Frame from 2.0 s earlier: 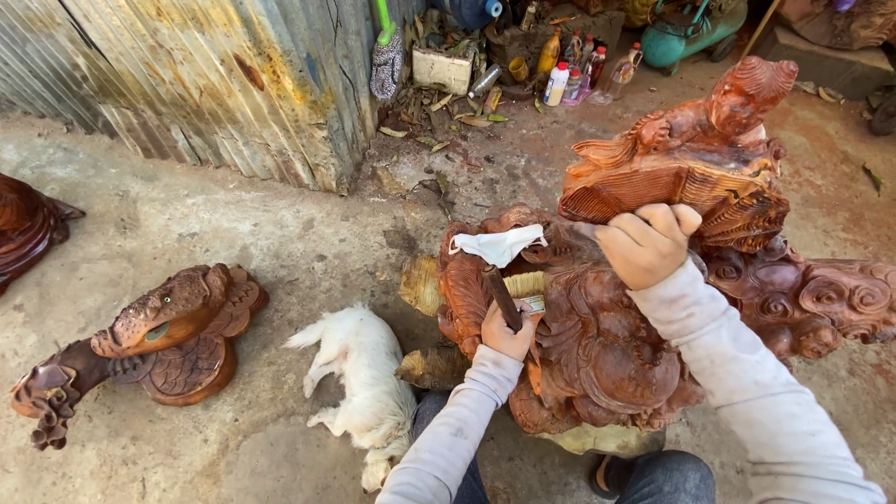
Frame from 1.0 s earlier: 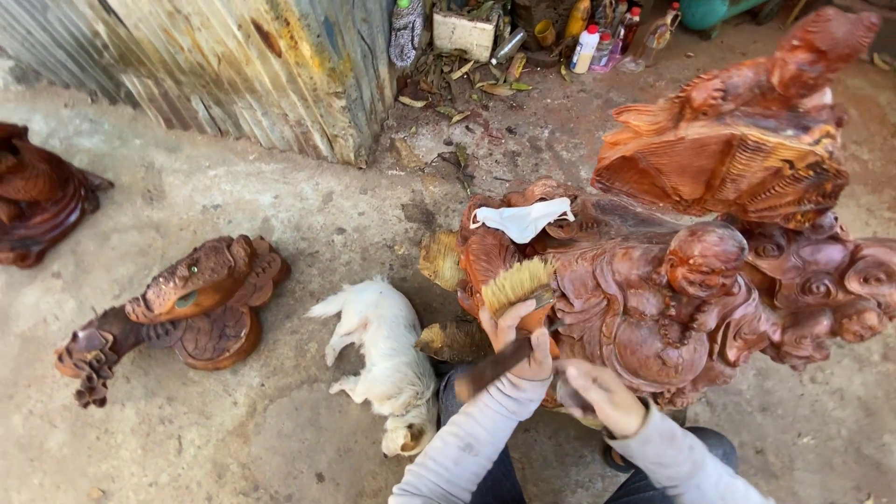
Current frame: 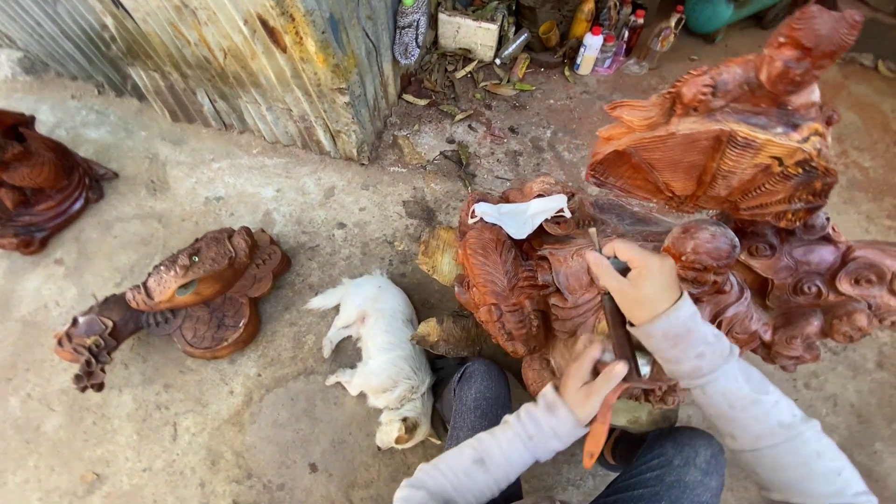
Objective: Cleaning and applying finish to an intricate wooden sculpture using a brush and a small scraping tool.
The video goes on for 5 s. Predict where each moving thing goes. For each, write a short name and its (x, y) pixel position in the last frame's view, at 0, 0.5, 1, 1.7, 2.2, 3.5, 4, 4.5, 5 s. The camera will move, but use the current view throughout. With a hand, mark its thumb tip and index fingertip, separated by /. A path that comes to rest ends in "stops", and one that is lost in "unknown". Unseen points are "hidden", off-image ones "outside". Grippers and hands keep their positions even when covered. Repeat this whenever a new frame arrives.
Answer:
orange-handled paintbrush: (610, 406) (651, 381) (619, 383) (551, 400) (514, 409) (472, 404) stops
scraping tool with dark wooden handle: (613, 308) (613, 214) (611, 211) (585, 200) (488, 384) (438, 374) (439, 367) stops
small piece of sandpaper: (617, 265) hidden hidden hidden hidden (593, 176) (595, 148) (646, 138) (756, 177)
left hand: (620, 362)/(627, 343) (665, 306)/(678, 294) (648, 308)/(670, 310) (645, 294)/(655, 310) (508, 397)/(508, 397) (461, 385)/(464, 390) stops
right hand: (590, 258)/(600, 271) (598, 211)/(617, 228) (600, 206)/(615, 219) (573, 206)/(595, 218) (609, 200)/(618, 214) (591, 169)/(608, 183) (592, 145)/(617, 159) (646, 138)/(664, 152) (793, 161)/(791, 193)

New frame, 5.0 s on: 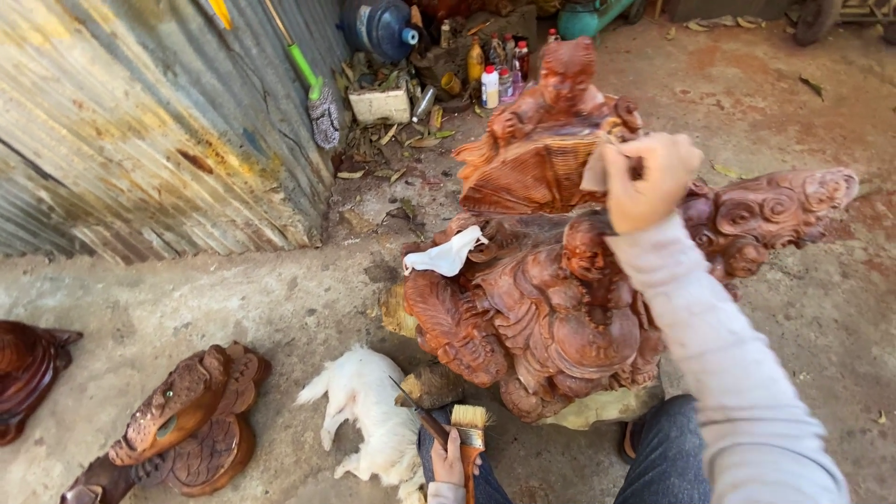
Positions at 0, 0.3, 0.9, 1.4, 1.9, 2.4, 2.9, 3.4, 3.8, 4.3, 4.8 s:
orange-handled paintbrush: (469, 441) (469, 438) (563, 475) (597, 499) (582, 451) (577, 440) (696, 459) (795, 261) (712, 195) (699, 269) (720, 222)
scraping tool with dark wooden handle: (426, 419) (428, 414) (531, 451) (572, 455) (532, 432) (512, 417) (432, 371) (443, 311) stops
small piece of sandpaper: (596, 168) (598, 214) hidden hidden hidden hidden (496, 383) (487, 349) stops
left hand: (453, 425)/(461, 432) (454, 424)/(461, 429) (556, 466)/(548, 474) (593, 476)/(583, 484) (575, 440)/(575, 437) (561, 430)/(575, 439) (482, 351)/(493, 353) (482, 313)/(483, 324) stops
right hand: (616, 147)/(627, 172) (609, 223)/(618, 242) (584, 474)/(577, 459) (585, 471)/(580, 458) (600, 497)/(591, 481) (586, 494)/(592, 483) (701, 417)/(708, 422) (764, 243)/(769, 285) (691, 184)/(710, 193) (686, 255)/(695, 260) (703, 206)/(712, 225)

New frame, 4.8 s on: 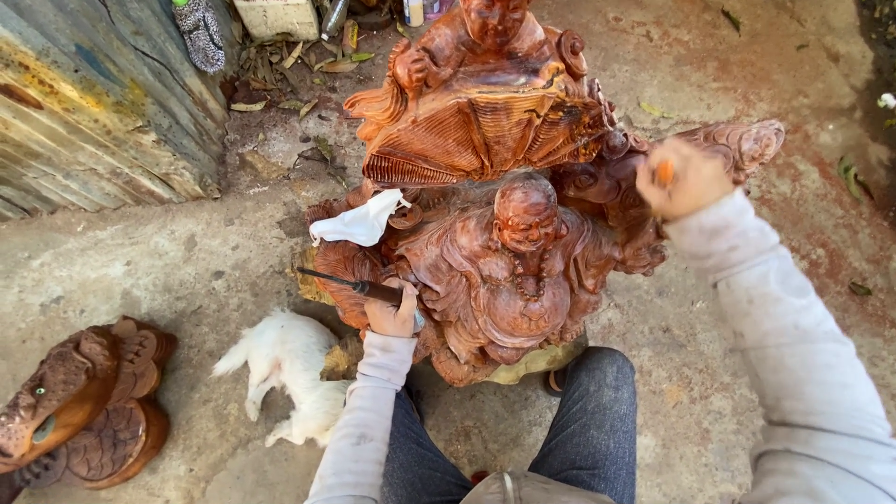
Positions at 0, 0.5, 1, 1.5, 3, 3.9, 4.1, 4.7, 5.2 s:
orange-handled paintbrush: (662, 176) (687, 189) (667, 217) (659, 220) (755, 209) (738, 227) (749, 223) (741, 230) (763, 241)
right hand: (646, 159)/(655, 180) (660, 177)/(665, 179) (646, 202)/(652, 210) (639, 212)/(647, 216) (728, 214)/(720, 195) (713, 215)/(712, 214) (729, 218)/(729, 214) (724, 236)/(727, 213) (746, 223)/(748, 211)

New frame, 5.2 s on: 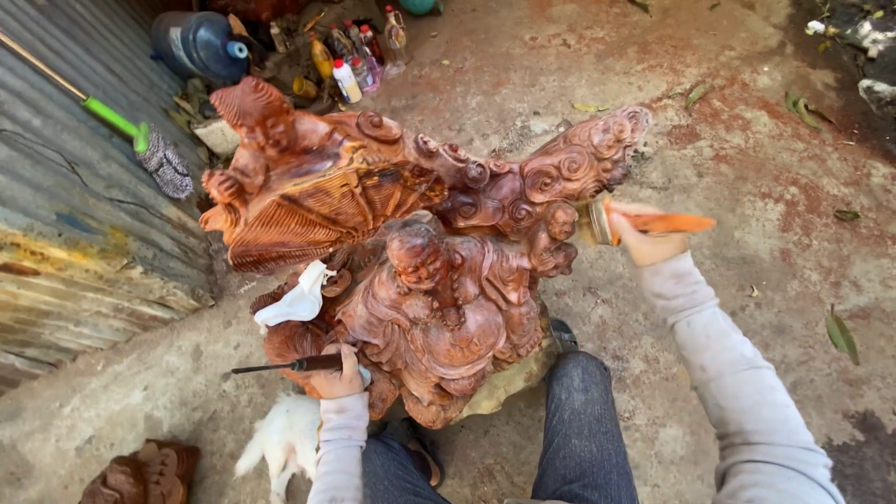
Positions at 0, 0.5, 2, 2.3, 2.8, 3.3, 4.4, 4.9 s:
orange-handled paintbrush: (633, 223) (658, 169) (677, 157) (660, 127) (685, 99) (701, 125) (705, 118) (704, 156)
right hand: (614, 211)/(610, 200) (637, 173)/(634, 155) (661, 158)/(667, 146) (645, 123)/(646, 113) (663, 108)/(664, 95) (679, 127)/(687, 118) (678, 121)/(681, 115) (676, 153)/(683, 149)

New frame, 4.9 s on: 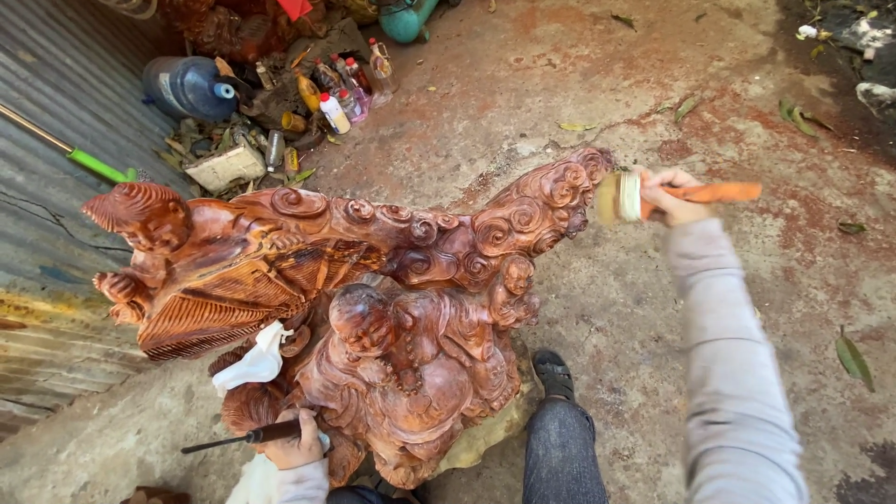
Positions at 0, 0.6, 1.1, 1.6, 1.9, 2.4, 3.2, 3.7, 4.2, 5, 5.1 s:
orange-handled paintbrush: (668, 195) (625, 229) (630, 243) (604, 282) (601, 281) (596, 285) (545, 373) (561, 379) (516, 369) (484, 357) (475, 380)
scraping tool with dark wooden handle: (253, 435) (259, 435) (261, 431) (251, 434) (251, 431) (252, 434) (261, 437) (272, 436) (277, 431) (272, 440) (279, 439)
right hand: (639, 191)/(646, 188) (601, 221)/(601, 219) (607, 224)/(608, 229) (584, 265)/(582, 265) (571, 283)/(568, 281) (572, 284)/(570, 277) (532, 372)/(521, 372) (549, 377)/(541, 370) (497, 378)/(475, 362) (464, 362)/(453, 347) (444, 391)/(434, 382)

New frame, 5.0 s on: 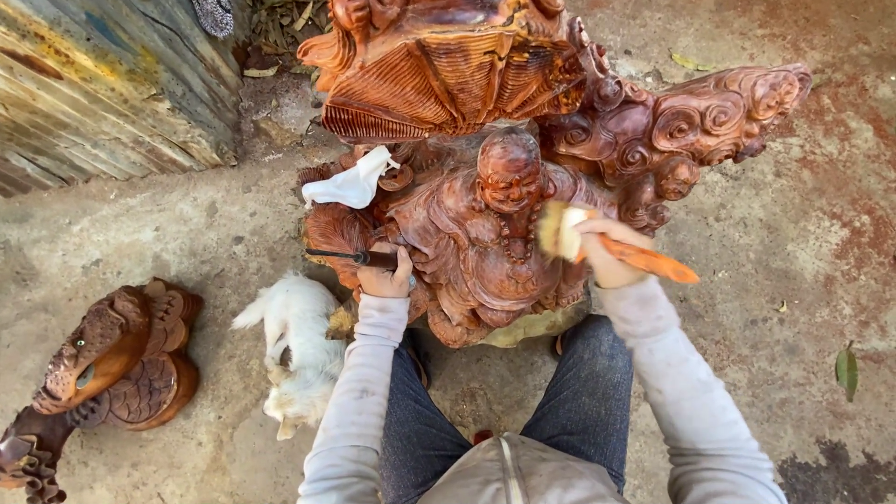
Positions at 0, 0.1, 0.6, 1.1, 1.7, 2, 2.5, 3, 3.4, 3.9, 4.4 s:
orange-handled paintbrush: (606, 245) (599, 261) (605, 247) (603, 264) (598, 283) (604, 283) (584, 282) (603, 318) (585, 335) (545, 346) (534, 402)
scraping tool with dark wooden handle: (360, 258) (365, 259) (364, 259) (363, 259) (364, 255) (364, 256) (362, 259) (358, 256) (355, 259) (362, 260) (395, 308)
left hand: (402, 245)/(401, 255) (404, 246)/(402, 255) (404, 247)/(403, 255) (403, 246)/(403, 255) (402, 246)/(402, 254) (403, 247)/(402, 253) (404, 248)/(403, 255) (402, 246)/(401, 255) (401, 248)/(401, 256) (402, 248)/(401, 257) (436, 319)/(426, 329)
right hand: (583, 244)/(574, 226) (560, 262)/(552, 251) (556, 257)/(544, 253) (582, 274)/(571, 272) (579, 270)/(565, 269) (580, 276)/(571, 275) (569, 284)/(560, 282) (575, 304)/(574, 300) (557, 310)/(557, 309) (508, 333)/(497, 328) (513, 382)/(497, 379)

